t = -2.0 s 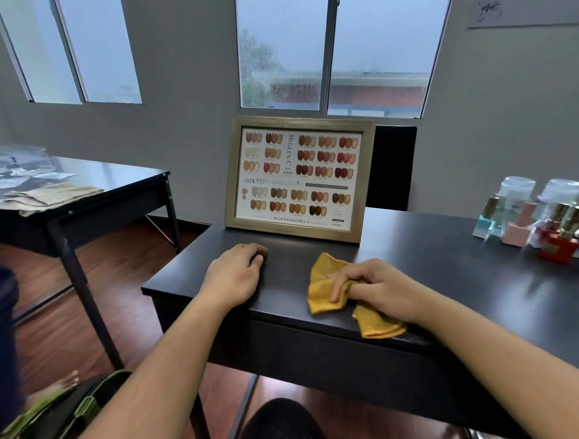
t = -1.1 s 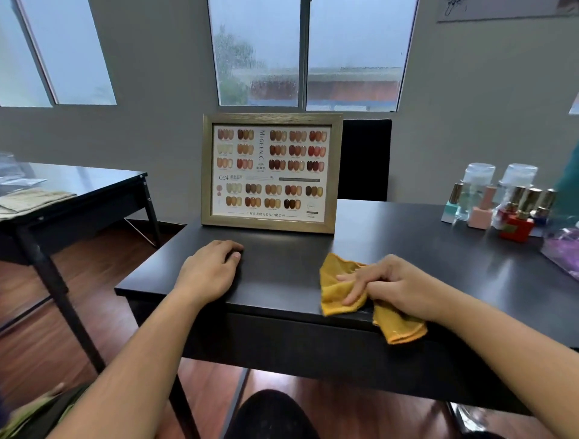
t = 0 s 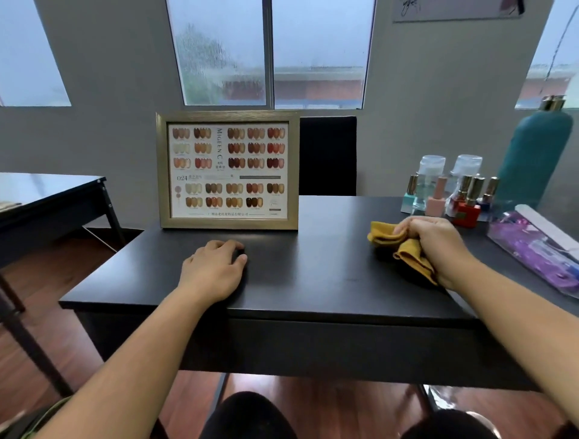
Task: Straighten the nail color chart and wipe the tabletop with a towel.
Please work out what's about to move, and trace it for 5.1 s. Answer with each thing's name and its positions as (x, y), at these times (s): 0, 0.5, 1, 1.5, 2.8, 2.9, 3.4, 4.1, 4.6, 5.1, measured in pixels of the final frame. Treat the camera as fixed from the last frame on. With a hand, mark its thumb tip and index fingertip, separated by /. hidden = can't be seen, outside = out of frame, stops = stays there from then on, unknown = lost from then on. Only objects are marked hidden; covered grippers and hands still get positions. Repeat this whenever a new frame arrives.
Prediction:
yellow towel: (403, 248) (367, 273) (369, 252) (356, 257) (391, 259) (370, 270) (429, 276) (383, 251) (409, 239) (436, 269)
left hand: (243, 250)/(242, 242) (264, 248)/(264, 240) (266, 250)/(264, 239) (266, 250)/(262, 239) (268, 251)/(261, 241) (269, 251)/(261, 241) (270, 251)/(262, 240) (297, 251)/(290, 241) (309, 253)/(304, 239) (310, 254)/(303, 241)
right hand: (404, 234)/(391, 236) (371, 233)/(381, 252) (323, 236)/(367, 230) (355, 252)/(331, 244) (346, 248)/(344, 233) (321, 269)/(319, 245) (410, 279)/(404, 281) (343, 259)/(338, 239) (383, 234)/(379, 221) (396, 259)/(402, 235)

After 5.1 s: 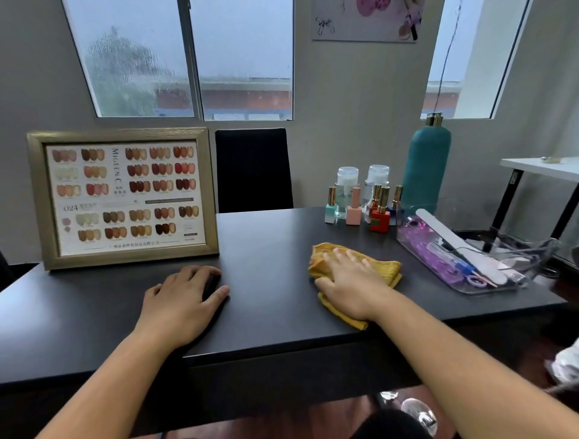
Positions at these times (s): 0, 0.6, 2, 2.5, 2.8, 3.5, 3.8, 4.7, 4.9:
yellow towel: (353, 279) (382, 278) (240, 292) (96, 345) (238, 304) (287, 295) (303, 298) (214, 256) (153, 253)
left hand: (226, 282)/(221, 266) (225, 283)/(220, 267) (5, 322)/(12, 305) outside/(1, 302) (30, 322)/(32, 306) (167, 300)/(163, 280) (245, 286)/(242, 246) (195, 214)/(203, 215) (156, 239)/(144, 223)
right hand: (315, 275)/(322, 248) (359, 269)/(349, 251) (204, 286)/(202, 267) (90, 342)/(28, 348) (227, 303)/(195, 289) (271, 298)/(247, 280) (296, 258)/(292, 258) (218, 194)/(214, 194) (157, 195)/(155, 196)

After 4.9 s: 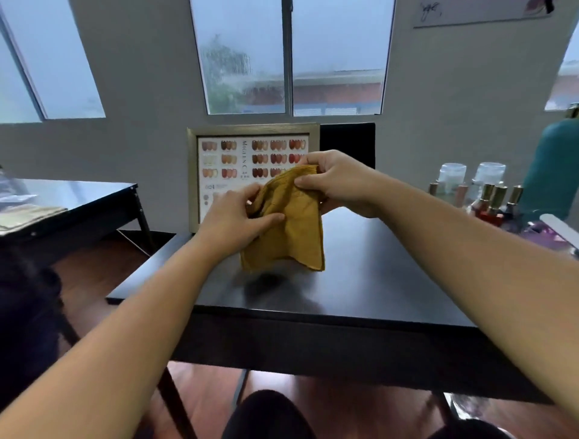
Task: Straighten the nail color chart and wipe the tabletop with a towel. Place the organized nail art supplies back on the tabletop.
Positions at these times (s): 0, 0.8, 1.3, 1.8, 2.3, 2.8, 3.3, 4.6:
yellow towel: (289, 224) (172, 257) (188, 269) (195, 265) (195, 262) hidden hidden hidden
tall teal bottle: (554, 167) (554, 167) (554, 167) (554, 167) (554, 167) (554, 167) (559, 166) (562, 134)
clear pump bottle: (487, 181) (487, 181) (487, 181) (487, 181) (487, 181) (487, 181) (492, 182) (513, 166)
left hand: (288, 214)/(279, 201) (135, 268)/(154, 265) (185, 262)/(184, 241) (191, 252)/(191, 238) (397, 206)/(396, 190) (502, 158)/(494, 141) (499, 179)/(496, 164) (486, 159)/(473, 139)
right hand: (293, 179)/(288, 180) (197, 268)/(188, 267) (205, 272)/(220, 242) (220, 249)/(232, 231) (441, 183)/(436, 181) outside (537, 159)/(573, 135) (535, 137)/outside

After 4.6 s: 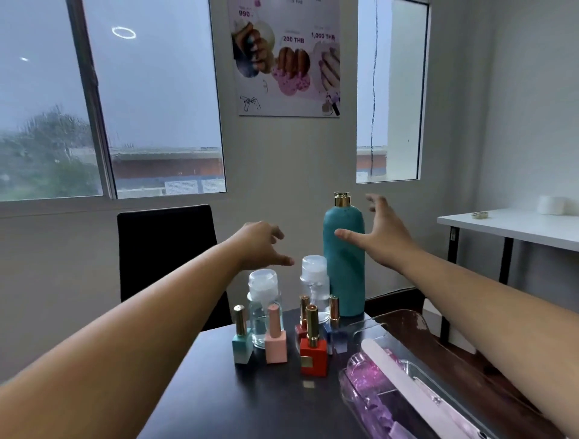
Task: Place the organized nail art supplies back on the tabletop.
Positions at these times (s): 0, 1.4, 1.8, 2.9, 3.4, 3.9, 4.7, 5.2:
clear pump bottle: (264, 306) (286, 296) (290, 323) stops
peach nail polish bottle: (275, 342) (275, 342) (275, 342) (288, 332) stops
red nail polish bottle: (313, 351) (313, 351) (313, 351) (333, 322) (332, 317) (332, 317) (343, 312) (342, 313)
navy nail polish bottle: (336, 333) (345, 316) (347, 311) (347, 311) (347, 311) (350, 311) (362, 305) (361, 308)
left hand: (296, 262)/(283, 234) (292, 282)/(287, 256) (286, 277)/(279, 249) (287, 299)/(287, 296) (311, 294)/(309, 276) (316, 294)/(318, 282) (345, 284)/(345, 274) (317, 275)/(311, 261)
right hand: (336, 232)/(366, 195) (340, 287)/(339, 284) (334, 280)/(333, 269) (327, 300)/(325, 292) (343, 279)/(336, 266) (346, 283)/(338, 278) (357, 281)/(352, 279) (333, 273)/(330, 267)

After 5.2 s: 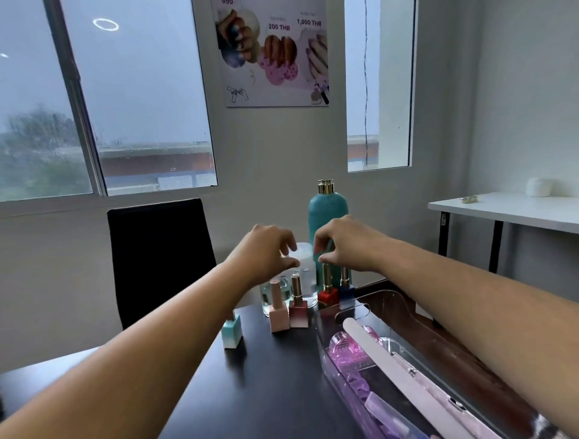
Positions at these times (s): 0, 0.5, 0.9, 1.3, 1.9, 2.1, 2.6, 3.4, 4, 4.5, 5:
mint nail polish bottle: (232, 331) (232, 331) hidden hidden hidden hidden hidden (228, 329) (269, 313) (277, 311) (279, 311)
peach nail polish bottle: (279, 314) (279, 314) (292, 308) stops
dusty rose nail polish bottle: (298, 309) (302, 309) (313, 303) stops
left hand: (301, 261)/(295, 247) (277, 282)/(283, 278) (291, 280)/(293, 275) (291, 274)/(293, 275) (299, 282)/(295, 275) (297, 280)/(295, 274) (298, 279)/(297, 274) (238, 305)/(237, 285) (268, 286)/(272, 281) (275, 285)/(277, 280) (274, 287)/(278, 281)
right hand: (317, 258)/(313, 252) (305, 280)/(297, 276) (311, 275)/(299, 260) (330, 269)/(319, 270) (326, 266)/(321, 254) (339, 259)/(336, 254) (347, 261)/(340, 262) (290, 278)/(283, 269) (291, 279)/(284, 271) (292, 280)/(287, 268) (308, 275)/(300, 274)

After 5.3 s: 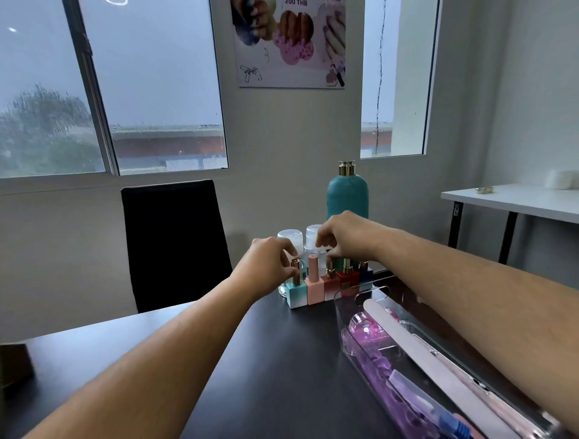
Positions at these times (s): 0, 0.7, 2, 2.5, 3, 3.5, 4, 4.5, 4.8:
mint nail polish bottle: (297, 290) (304, 299) stops
white nail file: (425, 363) (425, 363) (460, 342) (496, 397) outside outside stops
clear plastic tray: (429, 364) (429, 364) (404, 355) stops
pink nail drill pen: (469, 381) (469, 381) (469, 381) (469, 381) (433, 372) (430, 366) (432, 379) (448, 373) (448, 373)
pink nail brush: (365, 328) (365, 328) (365, 328) (365, 328) (365, 328) (365, 328) (365, 328) (364, 322) (356, 318)
left hand: (295, 269)/(296, 258) (392, 356)/(370, 320) (371, 360)/(355, 329) (372, 359)/(356, 329) (372, 357)/(356, 328) (371, 360)/(354, 329) stops
right hand: (324, 255)/(316, 245) (457, 329)/(456, 308) (424, 296)/(430, 298) (421, 328)/(430, 325) (427, 353)/(431, 348) (423, 345)/(420, 330) (405, 362)/(426, 351) (371, 320)/(380, 300) (358, 320)/(369, 300)

